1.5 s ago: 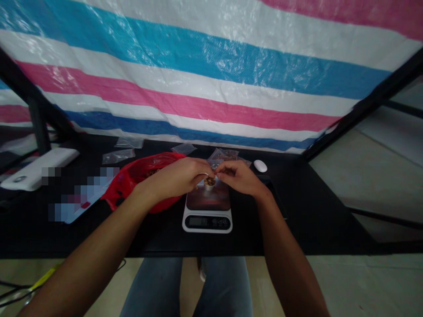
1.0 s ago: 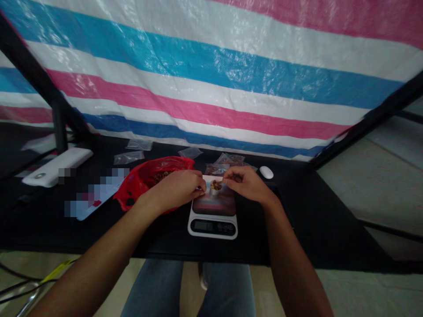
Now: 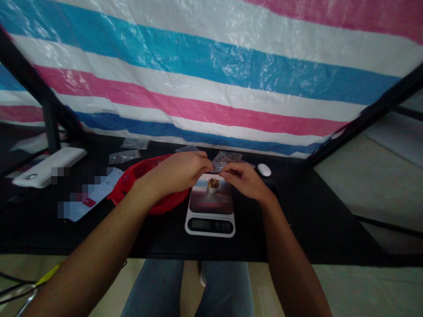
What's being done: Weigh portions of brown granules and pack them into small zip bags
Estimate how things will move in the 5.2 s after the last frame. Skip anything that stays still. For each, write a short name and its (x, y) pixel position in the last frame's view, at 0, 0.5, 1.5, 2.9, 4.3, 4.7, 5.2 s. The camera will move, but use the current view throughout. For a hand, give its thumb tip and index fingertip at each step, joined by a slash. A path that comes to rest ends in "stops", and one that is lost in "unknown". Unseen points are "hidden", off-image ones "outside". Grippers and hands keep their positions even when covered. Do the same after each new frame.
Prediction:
left hand: (205, 168)/(211, 174) (179, 183)/(185, 182) (168, 179)/(176, 182) (211, 179)/(219, 181) (213, 176)/(218, 179) (200, 178)/(200, 180) (212, 176)/(214, 178)

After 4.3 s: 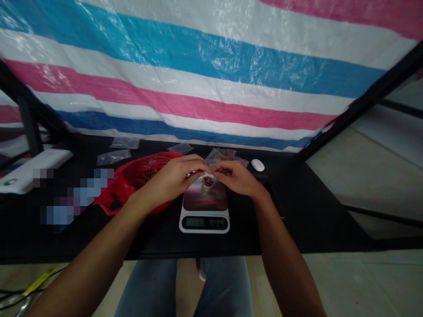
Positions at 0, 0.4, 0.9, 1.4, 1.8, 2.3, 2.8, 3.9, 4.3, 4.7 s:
left hand: (205, 173)/(211, 176) (193, 175)/(193, 177) (204, 173)/(207, 175) (205, 171)/(211, 175) (203, 172)/(208, 175) (202, 193)/(200, 198) (211, 181)/(210, 182) (201, 177)/(210, 181) (204, 171)/(209, 171) (211, 172)/(215, 176)
right hand: (213, 175)/(211, 178) (215, 174)/(212, 178) (215, 173)/(212, 177) (213, 173)/(211, 176) (214, 173)/(212, 177) (215, 173)/(213, 177) (216, 171)/(215, 176) (212, 192)/(207, 178) stops

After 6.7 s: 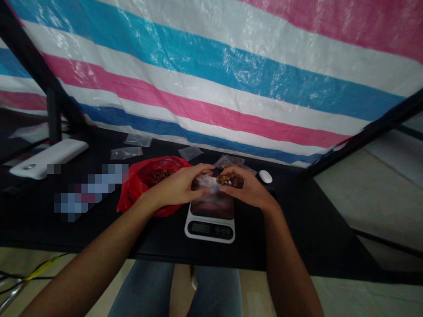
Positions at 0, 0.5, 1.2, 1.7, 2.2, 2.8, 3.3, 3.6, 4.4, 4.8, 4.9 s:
small clear plastic cup: (223, 181) (221, 182) (216, 175) (215, 173) (216, 174) (219, 168) (213, 188) hidden hidden hidden hidden
small clear zip bag: (206, 182) (206, 182) (207, 175) (205, 176) (207, 174) (203, 171) (195, 167) (204, 176) (206, 175) (205, 185) (206, 182)
left hand: (208, 190)/(215, 168) (211, 192)/(217, 168) (212, 184)/(212, 172) (214, 187)/(208, 164) (205, 179)/(209, 171) (210, 177)/(208, 171) (196, 160)/(199, 161) (206, 166)/(205, 170) (206, 169)/(205, 171) (208, 172)/(207, 177) (206, 170)/(205, 176)
right hand: (220, 187)/(219, 178) (216, 188)/(217, 177) (211, 179)/(209, 166) (213, 177)/(215, 164) (214, 181)/(212, 163) (220, 175)/(217, 159) (205, 193)/(206, 178) (216, 173)/(216, 176) (221, 173)/(219, 179) stops

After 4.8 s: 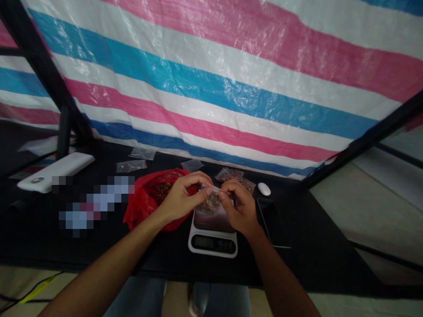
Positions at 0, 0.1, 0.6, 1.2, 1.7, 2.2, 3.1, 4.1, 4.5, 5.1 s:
small clear zip bag: (210, 199) (211, 196) (212, 194) (212, 200) (210, 191) (226, 176) stops
left hand: (213, 186)/(211, 191) (211, 184)/(210, 190) (212, 185)/(212, 188) (216, 192)/(217, 194) (211, 183)/(210, 187) (150, 190)/(136, 173) (172, 204)/(184, 190) (180, 202)/(187, 201) (177, 205)/(182, 206) unknown
right hand: (221, 191)/(221, 196) (223, 189)/(222, 195) (222, 189)/(221, 193) (218, 193)/(219, 197) (220, 188)/(222, 192) (229, 177)/(232, 170) (229, 179)/(226, 181) (224, 183)/(222, 190) (224, 184)/(223, 193) (224, 182)/(225, 193)

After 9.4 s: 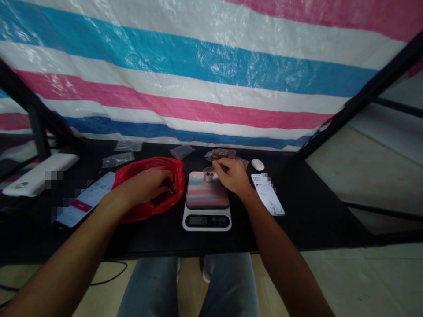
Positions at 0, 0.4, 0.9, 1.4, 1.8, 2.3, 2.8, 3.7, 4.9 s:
left hand: (167, 186)/(172, 187) (161, 196)/(169, 190) (162, 187)/(169, 190) (209, 171)/(213, 176) (211, 174)/(215, 178) (215, 173)/(217, 176) (162, 188)/(170, 188) (174, 189)/(181, 186) (169, 190)/(174, 194)
right hand: (214, 163)/(215, 173) (214, 163)/(216, 174) (213, 163)/(216, 173) (216, 161)/(217, 171) (218, 160)/(211, 160) (216, 158)/(212, 165) stops

